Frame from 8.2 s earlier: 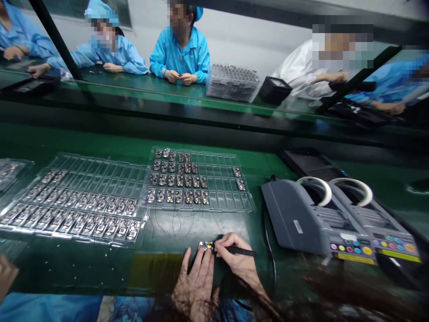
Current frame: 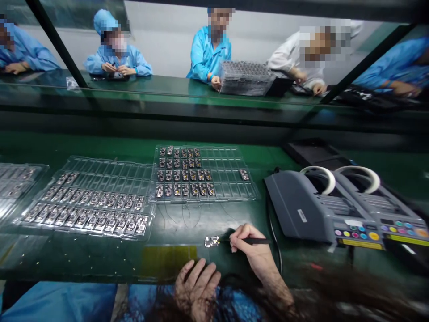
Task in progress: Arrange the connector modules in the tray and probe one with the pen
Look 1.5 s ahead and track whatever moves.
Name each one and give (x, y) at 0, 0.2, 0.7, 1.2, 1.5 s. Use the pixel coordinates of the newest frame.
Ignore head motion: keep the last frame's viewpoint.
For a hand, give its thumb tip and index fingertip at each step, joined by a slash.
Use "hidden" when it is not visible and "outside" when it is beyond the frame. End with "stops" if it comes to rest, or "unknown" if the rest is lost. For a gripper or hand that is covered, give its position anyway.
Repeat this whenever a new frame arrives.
left hand: (207, 285)/(217, 272) (219, 274)/(219, 252) (221, 273)/(219, 255) (218, 276)/(219, 257) (218, 278)/(220, 257)
right hand: (228, 237)/(241, 245) (221, 240)/(237, 242) (220, 244)/(234, 246) (219, 242)/(233, 245) (218, 239)/(232, 243)

